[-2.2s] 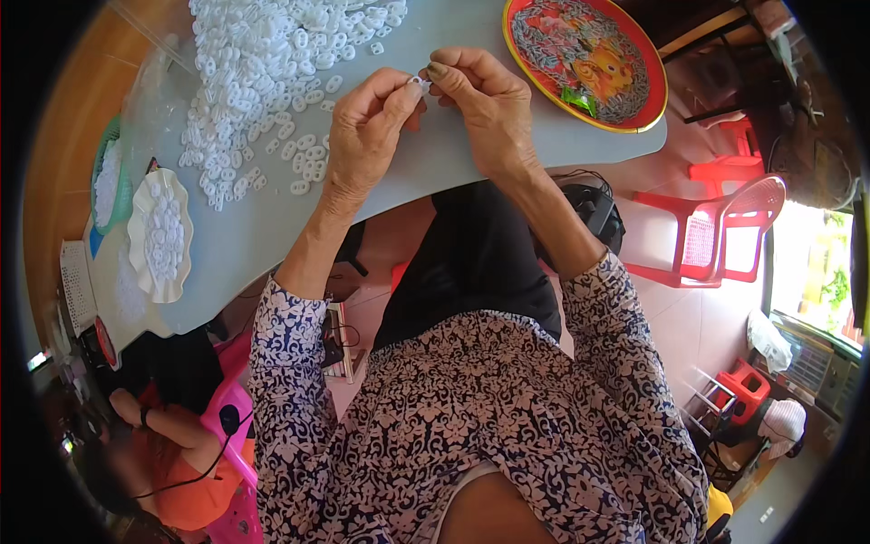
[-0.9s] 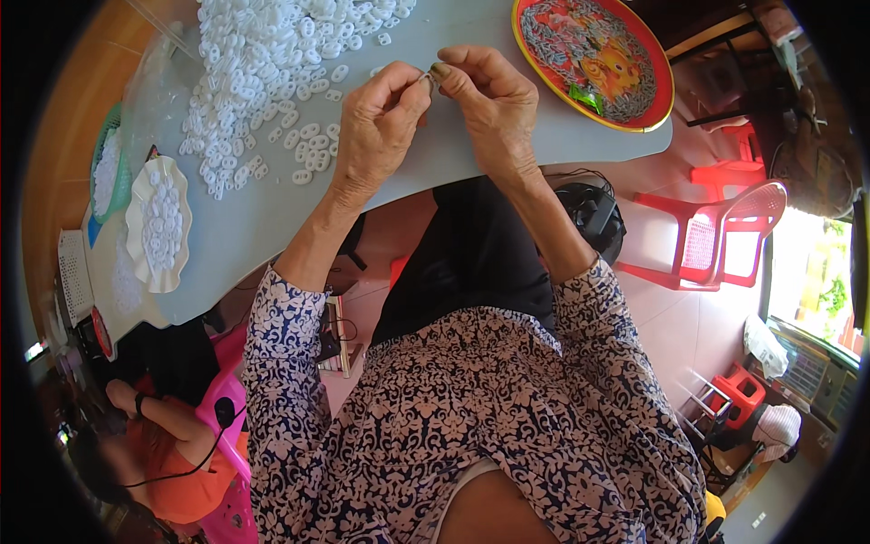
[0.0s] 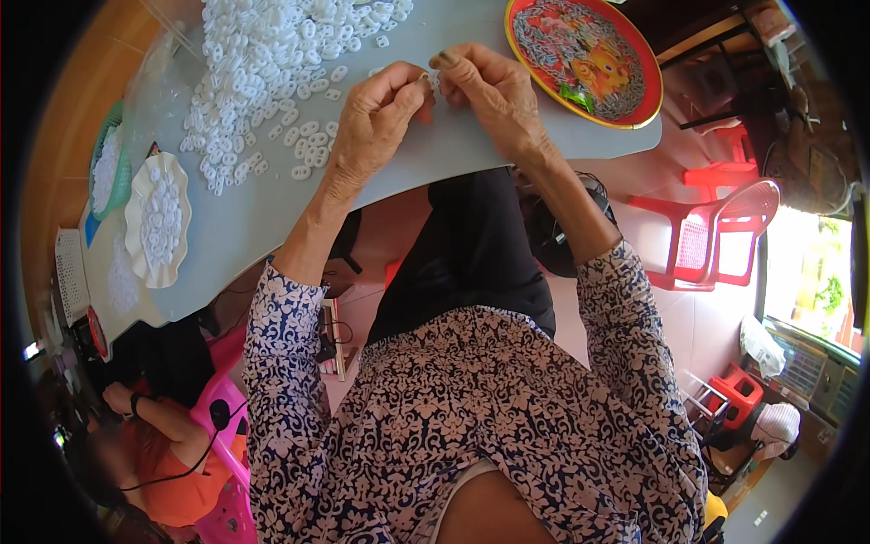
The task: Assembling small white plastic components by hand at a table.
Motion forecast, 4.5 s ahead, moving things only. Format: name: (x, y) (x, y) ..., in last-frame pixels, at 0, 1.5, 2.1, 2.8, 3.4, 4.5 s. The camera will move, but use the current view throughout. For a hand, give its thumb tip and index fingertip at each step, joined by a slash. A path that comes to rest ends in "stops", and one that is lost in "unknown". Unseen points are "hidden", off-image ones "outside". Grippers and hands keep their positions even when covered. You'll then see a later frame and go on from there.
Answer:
small white oval plastic piece: (428, 79) (478, 82) (453, 98) (432, 98) (435, 100) (448, 99)
small white oval plastic piece: hidden hidden hidden (394, 90) (426, 96) (443, 77)
left hand: (425, 83)/(428, 92) (346, 59)/(352, 51) (357, 44)/(364, 37) (385, 95)/(391, 95) (413, 96)/(426, 94) (430, 74)/(434, 70)
right hand: (444, 58)/(440, 75) (480, 85)/(475, 80) (457, 102)/(457, 96) (442, 104)/(439, 98) (444, 99)/(437, 95) (460, 100)/(460, 76)

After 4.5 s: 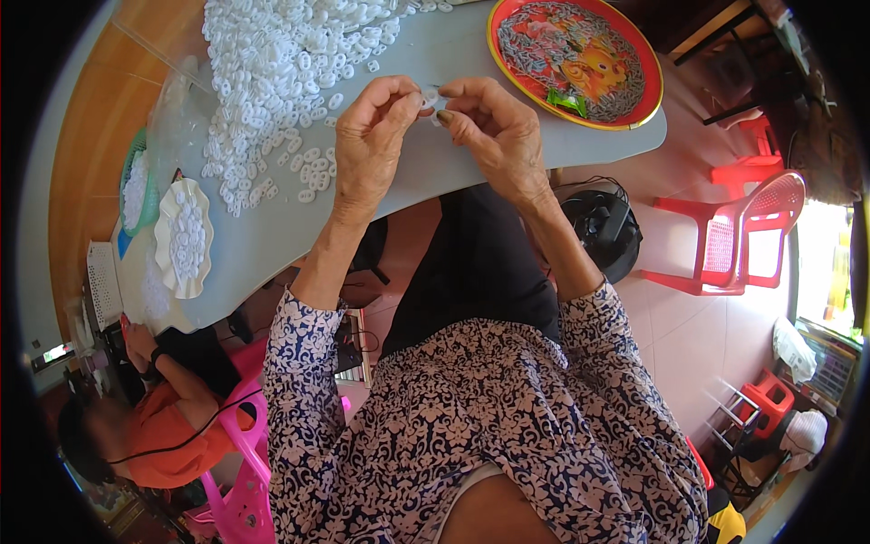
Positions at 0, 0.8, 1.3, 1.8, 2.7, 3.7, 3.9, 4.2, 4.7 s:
small white oval plastic piece: (428, 97) (432, 101) (434, 110) (440, 115) (441, 121) hidden hidden hidden hidden
small white oval plastic piece: hidden hidden hidden hidden hidden (373, 64) (373, 64) (382, 64) (383, 91)
left hand: (414, 95)/(419, 91) (424, 101)/(428, 114) (419, 101)/(421, 126) (424, 107)/(425, 127) (430, 125)/(428, 126) (415, 126)/(421, 152) (406, 122)/(417, 148) (415, 125)/(424, 150) (388, 113)/(407, 120)
right hand: (448, 117)/(446, 94) (444, 116)/(442, 93) (429, 134)/(429, 103) (433, 132)/(435, 111) (435, 135)/(438, 119) outside (397, 12)/(395, 8) (387, 63)/(388, 56) (388, 83)/(384, 76)

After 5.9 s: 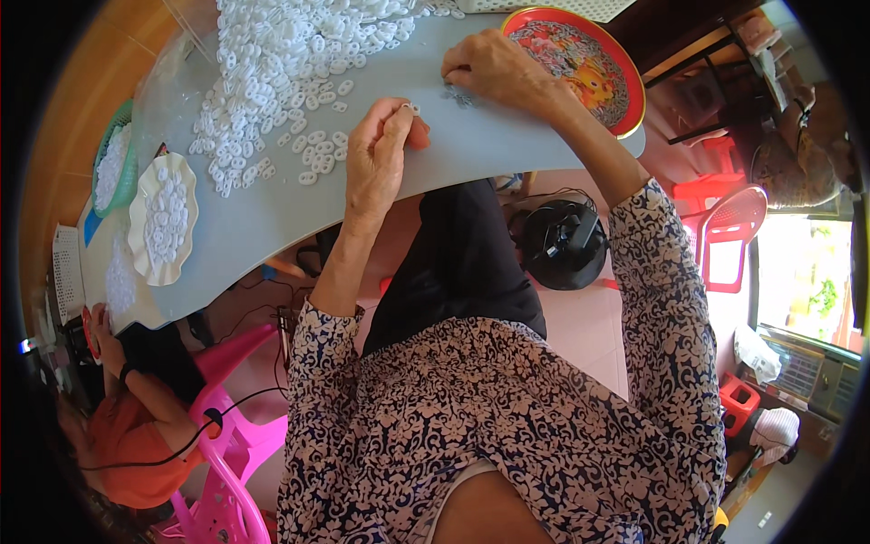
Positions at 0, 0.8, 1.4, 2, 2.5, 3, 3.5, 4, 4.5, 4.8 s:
small white oval plastic piece: (412, 107) (418, 111) (418, 111) (435, 129) (437, 127) (439, 128) stops
tiny metal spring: hidden hidden (437, 73) (438, 118) (437, 118) (438, 119) (442, 124) (447, 123) hidden hidden
left hand: (408, 107)/(420, 115) (416, 113)/(425, 119) (416, 112)/(425, 120) (424, 124)/(429, 133) (431, 124)/(431, 133) (430, 123)/(434, 133) (440, 130)/(440, 141) stops
right hand: (456, 72)/(453, 72) (457, 72)/(459, 67) (447, 72)/(439, 66) (448, 112)/(438, 105) (449, 112)/(440, 100) (451, 113)/(443, 99) (448, 119)/(444, 121) (453, 115)/(446, 123) (450, 116)/(451, 124) (453, 109)/(449, 123)

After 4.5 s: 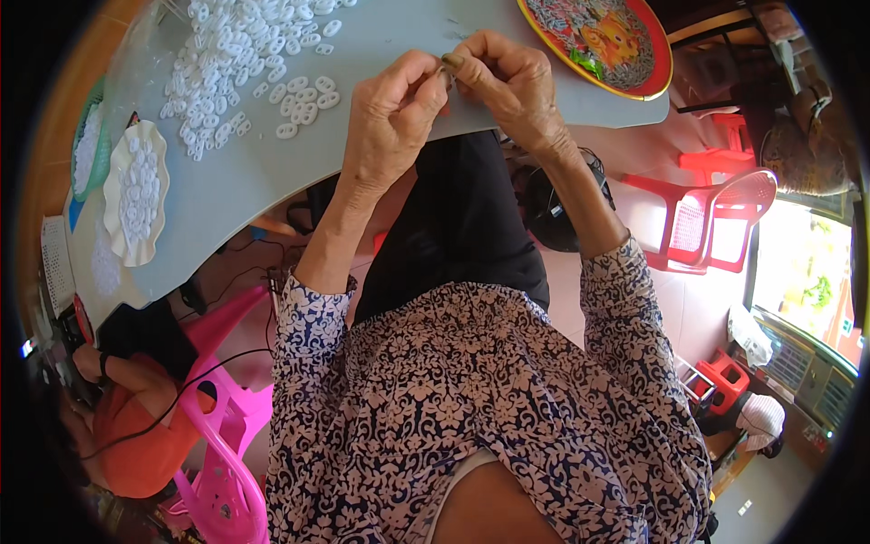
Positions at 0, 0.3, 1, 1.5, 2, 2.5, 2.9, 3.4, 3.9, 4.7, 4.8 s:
small white oval plastic piece: (444, 71) (443, 76) (438, 64) (443, 74) (440, 72) (500, 37) (470, 50) (445, 69) (445, 78) (445, 68) (446, 68)
left hand: (444, 77)/(443, 81) (437, 74)/(436, 83) (435, 72)/(437, 77) (308, 87)/(313, 68) (342, 70)/(349, 59) (430, 61)/(437, 48) (427, 48)/(432, 48) (423, 45)/(439, 54) (427, 52)/(440, 52) (418, 49)/(423, 42) (418, 48)/(423, 42)
right hand: (452, 59)/(452, 69) (456, 51)/(450, 68) (445, 64)/(444, 65) (451, 67)/(447, 67) (447, 71)/(441, 66) (519, 31)/(501, 30) (482, 42)/(466, 44) (456, 66)/(452, 42) (454, 68)/(440, 53) (460, 65)/(452, 45) (460, 65)/(453, 45)

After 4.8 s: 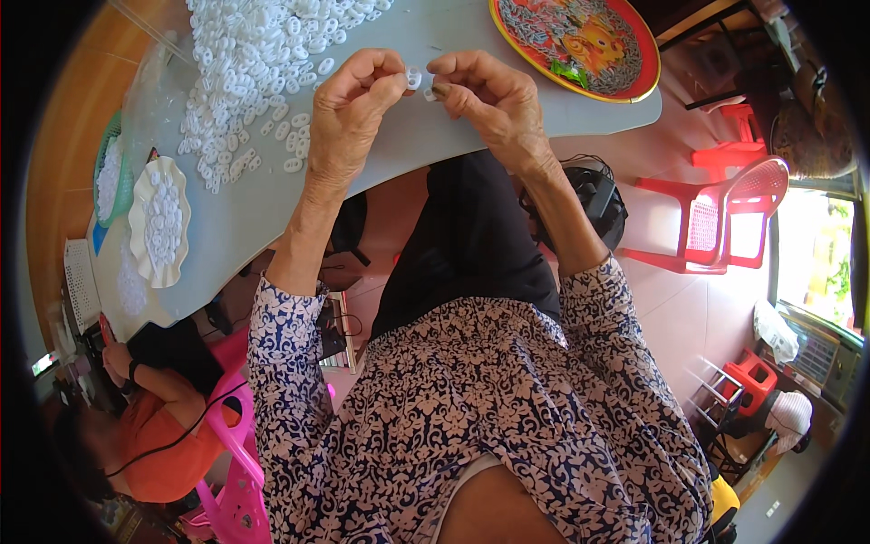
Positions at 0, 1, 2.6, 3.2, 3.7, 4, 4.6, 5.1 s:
small white oval plastic piece: (430, 94) (426, 97) (436, 84) (433, 79) (436, 75) (437, 78) (428, 91) (426, 91)
small white oval plastic piece: (413, 79) (418, 81) (428, 80) (425, 77) (427, 65) (416, 69) stops
left hand: (401, 79)/(405, 72) (417, 77)/(415, 85) (425, 87)/(430, 83) (407, 75)/(425, 75) (409, 65)/(429, 59) (407, 72)/(418, 84) stops
right hand: (442, 90)/(434, 71) (439, 91)/(433, 67) (454, 74)/(442, 66) (452, 72)/(443, 63) (455, 71)/(446, 58) (455, 73)/(447, 61) (446, 85)/(443, 66) (445, 87)/(442, 68)

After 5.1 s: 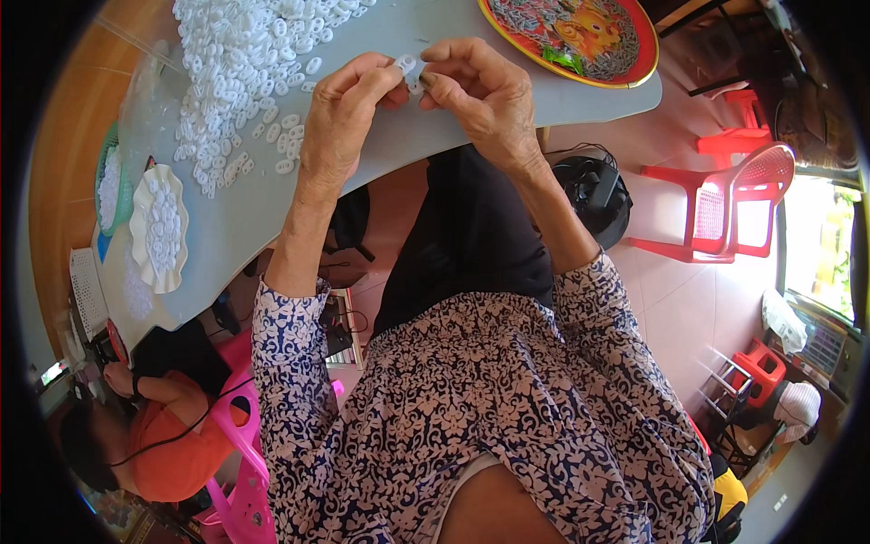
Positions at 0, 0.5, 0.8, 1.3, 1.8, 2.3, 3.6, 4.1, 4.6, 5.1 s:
small white oval plastic piece: (415, 84) (418, 85) (416, 82) (421, 84) (429, 92) (448, 102) hidden hidden hidden hidden
small white oval plastic piece: (405, 64) (412, 71) (415, 68) (421, 72) (430, 85) (445, 95) hidden hidden hidden hidden
left hand: (393, 66)/(402, 81) (399, 79)/(399, 91) (402, 66)/(402, 75) (400, 66)/(403, 79) (414, 74)/(412, 95) (432, 87)/(429, 111) (414, 116)/(419, 131) (431, 123)/(431, 127) (430, 118)/(431, 123) (328, 77)/(359, 95)
right hand: (434, 79)/(430, 59) (434, 77)/(430, 60) (431, 76)/(427, 61) (414, 95)/(416, 65) (423, 103)/(431, 81) (443, 109)/(451, 90) outside (335, 80)/(330, 72) (348, 72)/(353, 69) (363, 67)/(364, 68)

